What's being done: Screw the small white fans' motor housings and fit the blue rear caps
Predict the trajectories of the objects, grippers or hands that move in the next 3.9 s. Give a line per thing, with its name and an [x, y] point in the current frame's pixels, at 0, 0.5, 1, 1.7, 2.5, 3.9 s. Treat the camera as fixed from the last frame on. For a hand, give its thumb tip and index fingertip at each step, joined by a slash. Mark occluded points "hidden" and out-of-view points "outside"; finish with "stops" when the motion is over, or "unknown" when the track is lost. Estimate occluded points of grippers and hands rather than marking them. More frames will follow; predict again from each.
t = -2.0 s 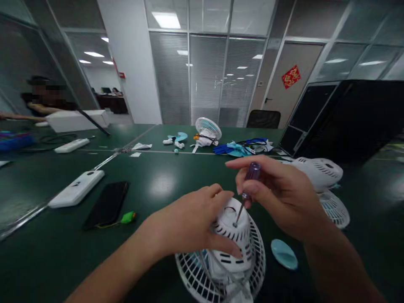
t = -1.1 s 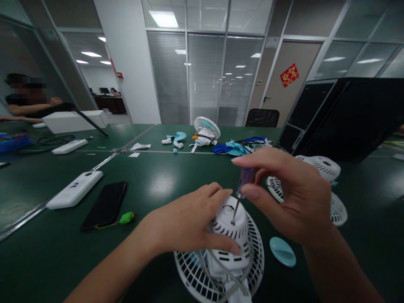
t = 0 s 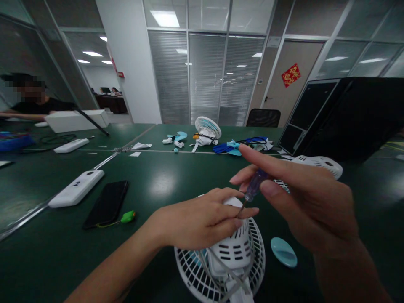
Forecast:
purple-handled screwdriver: [249, 194] [255, 193] [254, 196] [247, 189] stops
left hand: [243, 225]/[263, 218] [243, 225]/[256, 232] [243, 226]/[257, 231] [243, 226]/[265, 219] [242, 224]/[263, 221] [243, 225]/[252, 233]
right hand: [255, 184]/[234, 150] [244, 187]/[252, 183] [250, 192]/[228, 153] [243, 179]/[241, 167] [243, 187]/[252, 160] [243, 190]/[247, 161]

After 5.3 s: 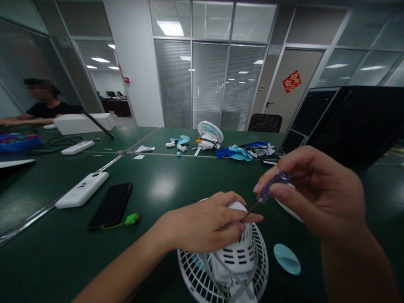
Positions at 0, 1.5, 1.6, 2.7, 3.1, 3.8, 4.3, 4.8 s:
small white fan: [225, 258] [222, 265] [223, 266] [224, 261] [225, 256] [224, 247] [224, 246] [223, 243]
purple-handled screwdriver: [264, 194] hidden [308, 249] hidden hidden hidden hidden [330, 292]
light blue round rear cap: [287, 259] [287, 259] [287, 259] [294, 239] [235, 211] [232, 217] [234, 214] [234, 213]
left hand: [245, 229]/[268, 222] [246, 230]/[263, 220] [246, 230]/[263, 218] [245, 263]/[241, 188] [236, 267]/[237, 180] [232, 266]/[237, 181] [239, 269]/[253, 196] [236, 271]/[250, 199]

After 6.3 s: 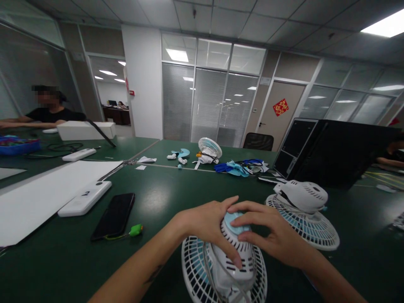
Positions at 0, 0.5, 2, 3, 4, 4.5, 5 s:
small white fan: [227, 260] [227, 264] [227, 266] [234, 270] [230, 270] [230, 271] [255, 289]
purple-handled screwdriver: [311, 282] [311, 282] hidden hidden hidden [300, 268] hidden
light blue round rear cap: [237, 223] [238, 225] [238, 228] [239, 225] [234, 224] [244, 227] [268, 246]
left hand: [238, 271]/[245, 202] [238, 274]/[237, 192] [240, 272]/[242, 198] [253, 272]/[256, 227] [253, 261]/[243, 213] [258, 275]/[244, 207] outside/[269, 222]
right hand: [237, 237]/[230, 229] [244, 240]/[234, 232] [235, 225]/[244, 231] [234, 219]/[239, 228] [237, 210]/[245, 232] [299, 278]/[302, 272] [256, 235]/[250, 234]

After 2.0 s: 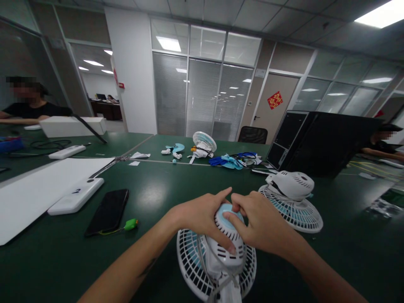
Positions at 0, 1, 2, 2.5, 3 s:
small white fan: [219, 252] [225, 254] [222, 255] [221, 255] [244, 270]
light blue round rear cap: [230, 216] [231, 214] [226, 213] [235, 216] [257, 231]
left hand: [231, 255]/[234, 189] [242, 255]/[246, 215] [243, 246]/[235, 203] [246, 257]/[236, 197] [273, 282]/[258, 210]
right hand: [227, 214]/[235, 219] [225, 208]/[231, 217] [228, 200]/[236, 220] [286, 258]/[288, 253] [247, 223]/[242, 222]

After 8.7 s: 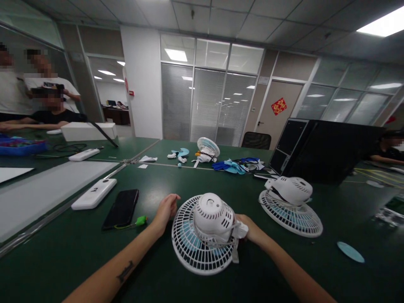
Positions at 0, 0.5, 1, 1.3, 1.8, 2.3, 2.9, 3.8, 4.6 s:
purple-handled screwdriver: hidden hidden [261, 204] [272, 203] [276, 213] [267, 217] [260, 210] [244, 192] [233, 204]
right hand: [225, 212]/[227, 222] [241, 220]/[237, 213] [260, 205]/[261, 206] [272, 206]/[273, 200] [274, 205]/[273, 199] [265, 202]/[268, 196] [224, 196]/[220, 197] [228, 194]/[228, 196] [225, 205]/[224, 208]

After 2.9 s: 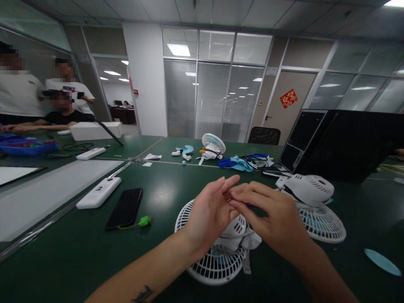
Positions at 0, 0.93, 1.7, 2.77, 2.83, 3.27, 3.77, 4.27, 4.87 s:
small white fan: [216, 241] [216, 241] [217, 240] [212, 246] [212, 246] [213, 247] [212, 244] [213, 253] [227, 256]
purple-handled screwdriver: [274, 213] [256, 194] [243, 206] hidden hidden hidden [308, 273] [292, 192] [261, 186]
light blue round rear cap: [383, 262] [383, 262] [383, 262] hidden hidden hidden [294, 259] [269, 241] [269, 241]
left hand: [223, 177]/[242, 176] [249, 202]/[240, 168] [228, 238]/[232, 198] [230, 241]/[231, 202] [229, 241]/[231, 202] [229, 241]/[230, 202] [230, 241]/[230, 202] [236, 253]/[230, 207] [260, 248]/[251, 212]
right hand: [234, 200]/[229, 200] [237, 196]/[237, 198] [234, 207]/[233, 211] unknown

